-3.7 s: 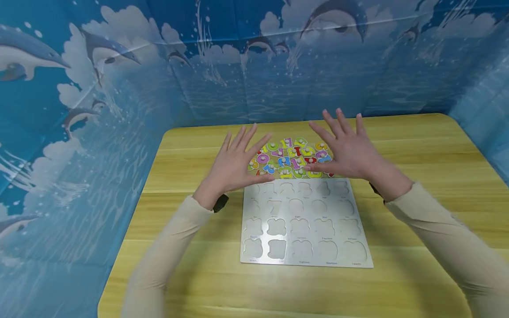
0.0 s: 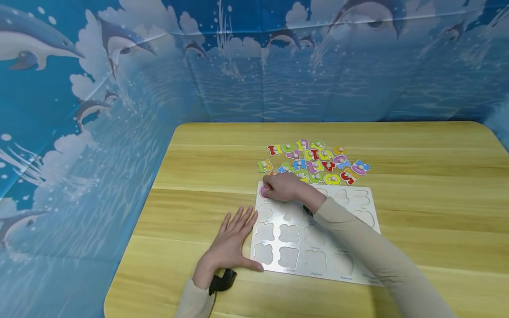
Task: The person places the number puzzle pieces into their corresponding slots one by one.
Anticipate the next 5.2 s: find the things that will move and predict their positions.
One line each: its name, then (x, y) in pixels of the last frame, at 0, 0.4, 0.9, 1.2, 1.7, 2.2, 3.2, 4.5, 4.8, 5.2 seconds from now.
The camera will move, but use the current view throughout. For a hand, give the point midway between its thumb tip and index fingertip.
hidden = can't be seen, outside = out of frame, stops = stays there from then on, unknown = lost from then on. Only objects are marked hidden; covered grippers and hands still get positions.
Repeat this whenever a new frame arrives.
orange number 1 puzzle piece: (274, 174) (274, 174) (274, 174) (274, 174) (273, 177) (273, 177) (285, 192) stops
right hand: (275, 192) (275, 193) (280, 190) (287, 175) (284, 178) (284, 178) (293, 192) (292, 195) (296, 187) (308, 165)

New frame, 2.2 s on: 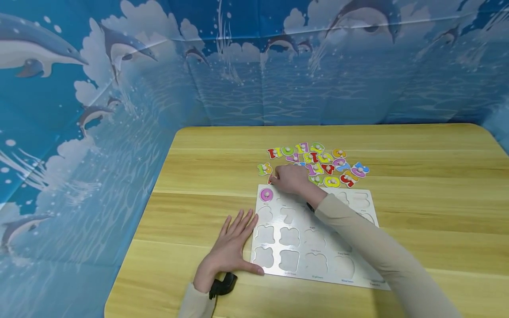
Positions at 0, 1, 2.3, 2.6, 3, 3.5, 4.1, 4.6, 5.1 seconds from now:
orange number 1 puzzle piece: (273, 179) (285, 194) stops
blue number 2 puzzle piece: (299, 166) (299, 166) (299, 166) (299, 166) (299, 166) (299, 166) (301, 166) (303, 189) (301, 197)
right hand: (284, 180) (293, 194) (292, 197) (295, 189) (308, 167) (308, 168) (310, 168) (312, 189) (310, 196)

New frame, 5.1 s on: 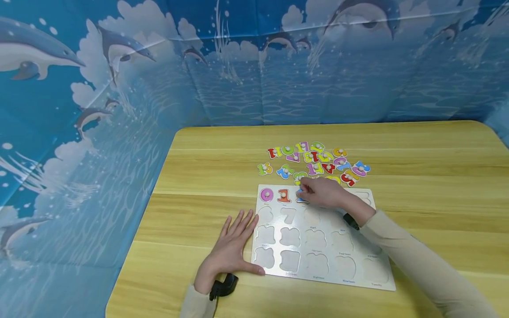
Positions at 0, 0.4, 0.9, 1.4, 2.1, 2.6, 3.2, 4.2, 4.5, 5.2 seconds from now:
right hand: (310, 195) (309, 197) (310, 197) (310, 197) (311, 197) (312, 196) (335, 173) (326, 159) (332, 152) (341, 145)

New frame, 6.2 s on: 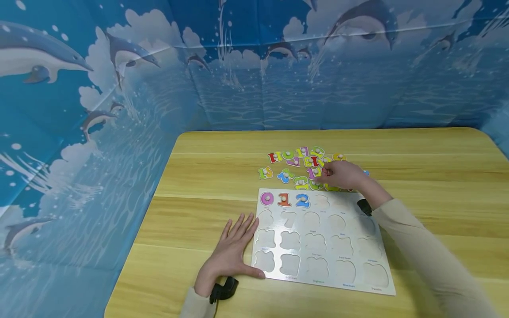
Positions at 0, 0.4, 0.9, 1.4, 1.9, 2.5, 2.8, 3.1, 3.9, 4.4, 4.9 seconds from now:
green number 3 puzzle piece: (317, 185) (315, 185) (317, 189) (321, 201) stops
red number 4 puzzle piece: (329, 172) (329, 172) (329, 172) (329, 172) (329, 172) (329, 172) (329, 172) (329, 172) (328, 172) (331, 173) (340, 196)
right hand: (330, 181) (325, 185) (328, 188) (330, 202) (329, 203) (329, 203) (330, 203) (330, 203) (337, 175) (341, 176) (348, 196)

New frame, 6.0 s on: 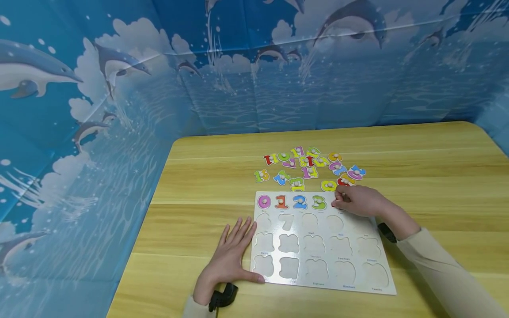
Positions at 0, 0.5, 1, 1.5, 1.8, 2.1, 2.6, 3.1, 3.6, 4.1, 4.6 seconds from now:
yellow number 5 puzzle piece: (321, 162) (321, 162) (321, 162) (321, 162) (321, 162) (321, 162) (323, 163) (348, 192) (356, 202) stops
right hand: (345, 205) (345, 205) (346, 205) (341, 191) (332, 167) (329, 163) (334, 165) (359, 193) (366, 204) stops

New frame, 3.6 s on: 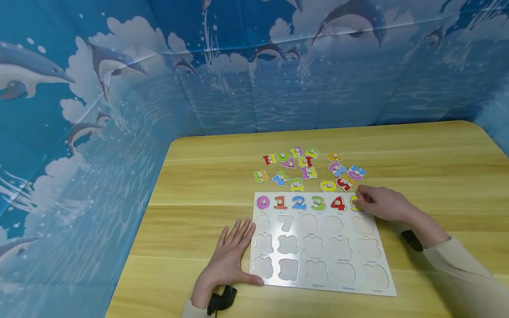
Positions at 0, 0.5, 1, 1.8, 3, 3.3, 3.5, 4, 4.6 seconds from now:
green number 6 puzzle piece: (282, 157) (282, 157) (282, 157) (282, 157) (282, 158) (284, 154) (280, 168) (262, 223) (261, 222)
right hand: (366, 204) (366, 205) (366, 205) (365, 206) (293, 157) (296, 157) (291, 168) (272, 220) (269, 221)

